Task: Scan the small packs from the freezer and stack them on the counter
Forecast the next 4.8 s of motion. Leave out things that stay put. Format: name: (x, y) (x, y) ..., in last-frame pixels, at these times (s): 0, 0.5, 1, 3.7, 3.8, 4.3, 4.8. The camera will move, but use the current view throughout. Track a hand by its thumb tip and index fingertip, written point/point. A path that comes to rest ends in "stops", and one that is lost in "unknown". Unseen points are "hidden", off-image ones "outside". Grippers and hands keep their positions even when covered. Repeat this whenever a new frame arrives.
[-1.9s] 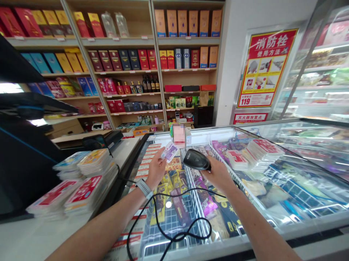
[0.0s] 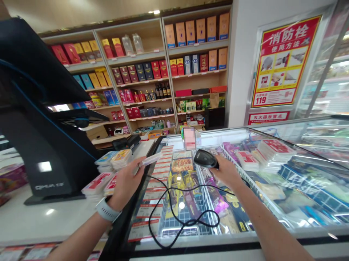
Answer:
black corded barcode scanner: (206, 159) (204, 160) (205, 160) (219, 150) stops
small purple and white pack: (151, 159) (117, 179) stops
left hand: (143, 166)/(145, 157) (109, 190)/(114, 178) (116, 189)/(119, 178) unknown
right hand: (211, 166)/(210, 160) (211, 167)/(210, 161) (212, 167)/(210, 161) (225, 160)/(226, 156) stops

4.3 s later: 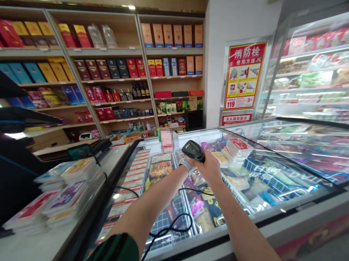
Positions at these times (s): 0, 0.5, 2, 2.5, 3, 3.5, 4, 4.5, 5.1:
black corded barcode scanner: (194, 151) (193, 152) (190, 154) (186, 156) (184, 158) (182, 161) stops
small red and white pack: hidden hidden (155, 159) (150, 156) stops
right hand: (198, 159)/(199, 156) (197, 160)/(198, 157) (193, 161)/(194, 157) (191, 164)/(189, 158) (188, 166)/(187, 161) (186, 170)/(184, 163) stops

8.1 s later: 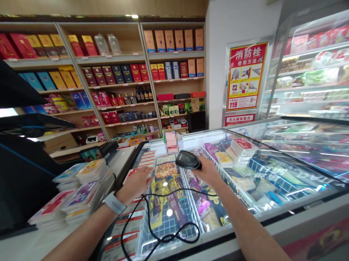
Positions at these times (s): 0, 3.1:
black corded barcode scanner: (188, 160) (193, 155)
right hand: (193, 168)/(191, 163) (198, 164)/(196, 158)

